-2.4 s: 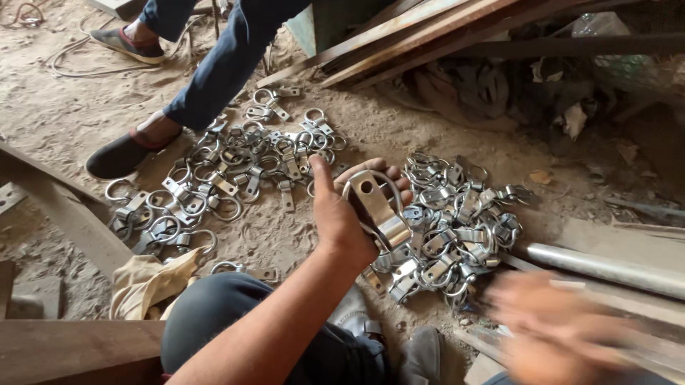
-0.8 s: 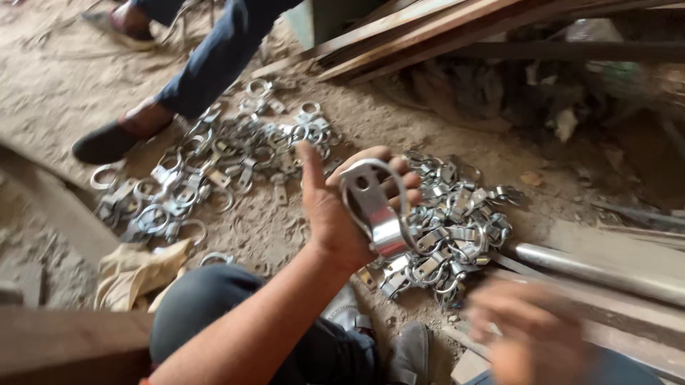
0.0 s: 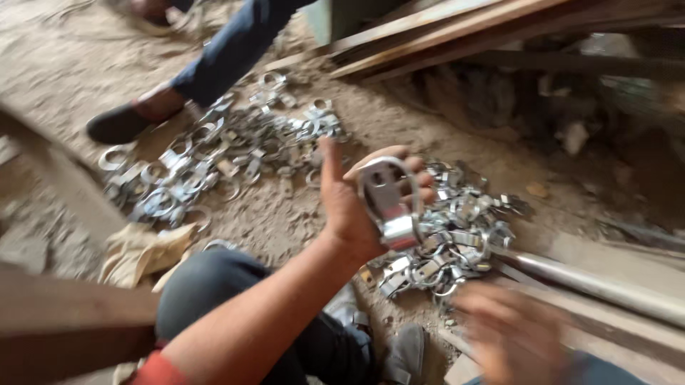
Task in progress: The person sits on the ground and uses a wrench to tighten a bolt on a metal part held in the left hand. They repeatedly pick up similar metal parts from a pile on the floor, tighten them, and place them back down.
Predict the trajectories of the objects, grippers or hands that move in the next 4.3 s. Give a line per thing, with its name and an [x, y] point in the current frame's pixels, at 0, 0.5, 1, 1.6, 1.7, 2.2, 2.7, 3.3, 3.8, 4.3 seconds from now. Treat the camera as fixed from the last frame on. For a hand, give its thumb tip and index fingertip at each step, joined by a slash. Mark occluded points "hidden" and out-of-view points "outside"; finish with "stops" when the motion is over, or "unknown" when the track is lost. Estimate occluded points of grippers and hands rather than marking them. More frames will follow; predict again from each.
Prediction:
steel open-ended wrench: [495, 251] [436, 253] [430, 257] [414, 246] [439, 245] [480, 252] [621, 342] [474, 228] [480, 223] [497, 242]
chrome ring shackle with bolted tab: [392, 204] [386, 195] [383, 196] [368, 191] [378, 194] [433, 219] [387, 202] [403, 209] [394, 209] [393, 203]
left hand: [315, 138]/[404, 151] [306, 130]/[394, 142] [304, 123]/[389, 145] [284, 121]/[373, 139] [301, 126]/[389, 137] [423, 206]/[447, 191] [322, 128]/[396, 150] [336, 137]/[418, 162] [333, 144]/[406, 163] [324, 146]/[398, 155]
right hand: [441, 291]/[432, 289] [445, 298]/[441, 287] [437, 315]/[436, 299] [457, 291]/[449, 276] [442, 282]/[431, 278] [469, 272]/[446, 280] [578, 337]/[532, 318] [461, 248]/[437, 266] [471, 245]/[448, 264] [461, 259]/[450, 266]

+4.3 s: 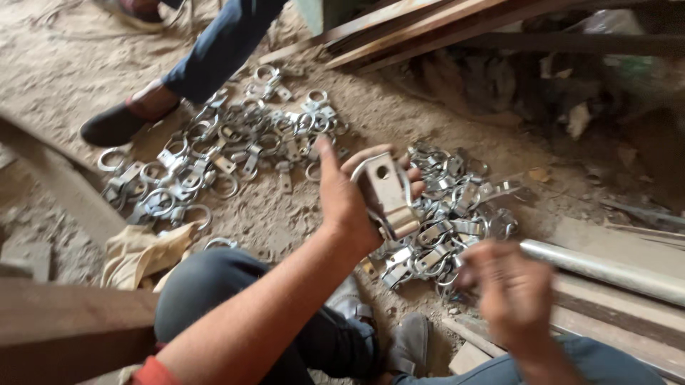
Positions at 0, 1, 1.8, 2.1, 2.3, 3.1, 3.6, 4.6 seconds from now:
steel open-ended wrench: [495, 233] [560, 337] [514, 206] [522, 241] [419, 242] [437, 246] [445, 262] [485, 239]
chrome ring shackle with bolted tab: [387, 197] [393, 198] [398, 206] [385, 194] [385, 193] [390, 202] [389, 201] [375, 194]
left hand: [316, 141]/[392, 147] [332, 129]/[400, 150] [333, 135]/[409, 155] [314, 142]/[384, 148] [314, 141]/[386, 145] [310, 135]/[397, 150] [305, 132]/[397, 149] [288, 133]/[375, 140]
right hand: [458, 252]/[448, 258] [478, 299]/[464, 290] [503, 237]/[478, 264] [517, 269]/[484, 282] [425, 270]/[431, 278] [458, 280]/[448, 298] [444, 299]/[436, 290] [465, 302]/[459, 293]

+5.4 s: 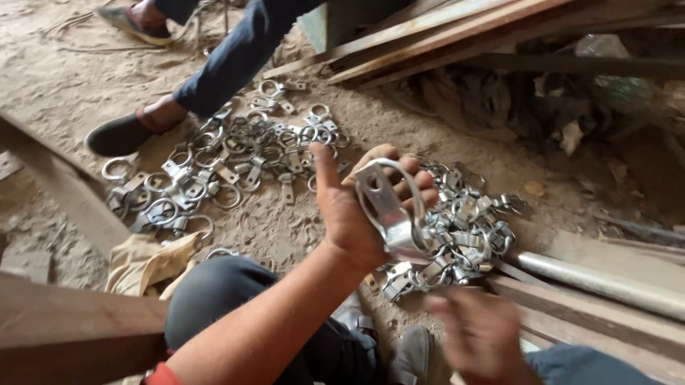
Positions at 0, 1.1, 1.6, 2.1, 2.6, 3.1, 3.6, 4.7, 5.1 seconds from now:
steel open-ended wrench: [441, 273] [492, 264] [514, 244] [506, 216] [547, 201] [652, 278] [568, 203] [567, 226] [569, 233]
chrome ring shackle with bolted tab: [392, 207] [383, 200] [393, 210] [442, 245] [460, 235] [411, 196] [418, 176] [453, 236] [455, 233]
left hand: [304, 147]/[390, 153] [307, 133]/[392, 146] [333, 135]/[400, 153] [449, 198]/[454, 190] [465, 231]/[456, 228] [428, 196]/[421, 190] [423, 179]/[417, 176] [431, 201]/[437, 216] [428, 213]/[458, 228]
right hand: [438, 297]/[431, 293] [483, 285]/[475, 294] [495, 273]/[474, 276] [492, 236]/[462, 249] [534, 218]/[505, 232] outside/[626, 262] [538, 228]/[515, 225] [528, 231]/[520, 226] [517, 230]/[508, 232]

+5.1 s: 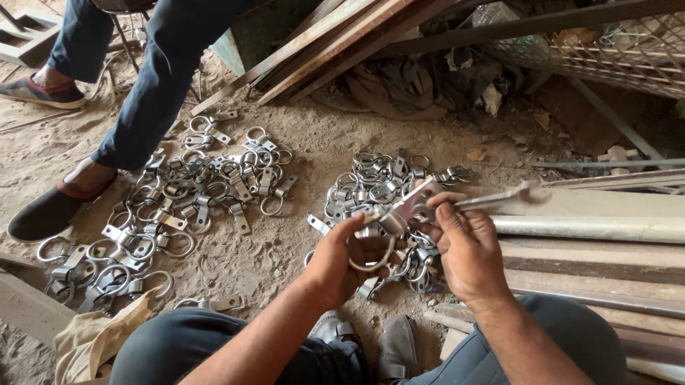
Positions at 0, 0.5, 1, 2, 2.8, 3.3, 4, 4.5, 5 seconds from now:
steel open-ended wrench: [482, 201] [445, 217] [471, 209] [484, 191] [444, 223] [435, 218] [447, 217] [387, 261] [371, 285]
chrome ring shackle with bolted tab: [387, 227] [364, 225] [356, 234] [367, 222] [367, 222] [367, 222] [367, 222] hidden hidden
chrome ring shackle with bolted tab: hidden hidden hidden hidden hidden hidden [340, 165] [358, 215] [334, 241]
left hand: [357, 214]/[391, 220] [341, 199]/[372, 207] [355, 241]/[345, 209] [300, 209]/[305, 209] [229, 207]/[226, 190] [211, 186]/[209, 185] [313, 151]/[319, 154] [289, 207]/[328, 200] [289, 218]/[352, 204]
right hand: [438, 210]/[430, 214] [424, 227]/[410, 230] [456, 223]/[450, 244] [480, 217]/[469, 239] [441, 240]/[445, 256] [439, 240]/[442, 254] [435, 236]/[424, 227] [404, 262]/[401, 280] [383, 278]/[374, 296]

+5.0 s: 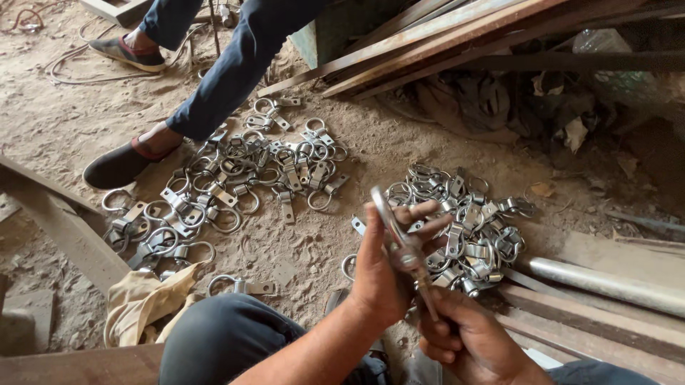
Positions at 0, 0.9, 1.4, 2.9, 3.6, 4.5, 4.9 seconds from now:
steel open-ended wrench: [424, 291] [448, 269] [461, 256] [436, 282] stops
chrome ring shackle with bolted tab: [398, 241] [391, 226] [405, 240] [392, 249] stops
left hand: [366, 210]/[425, 208] [353, 187]/[384, 188] [369, 190]/[409, 208] [379, 199]/[391, 207] [382, 201]/[392, 206] [376, 202]/[392, 208] [374, 200]/[393, 209]
right hand: [438, 287]/[426, 303] [488, 284]/[478, 277] [454, 280]/[435, 277] [411, 324]/[413, 299] [419, 327]/[416, 293] [413, 327]/[410, 302] [412, 328]/[410, 301]

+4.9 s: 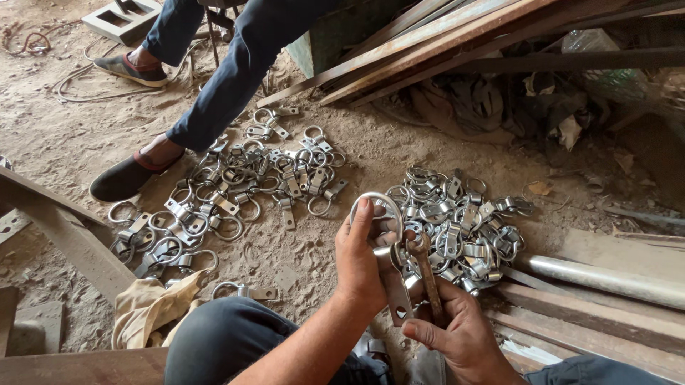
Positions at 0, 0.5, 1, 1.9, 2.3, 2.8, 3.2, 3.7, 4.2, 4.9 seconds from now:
right hand: [406, 325]/[405, 299] [409, 327]/[404, 292] [408, 325]/[406, 298] [407, 324]/[403, 290] [406, 324]/[402, 291] [407, 323]/[402, 293] [407, 324]/[401, 291] [406, 323]/[401, 290] [410, 317]/[406, 285] [435, 290]/[436, 275]

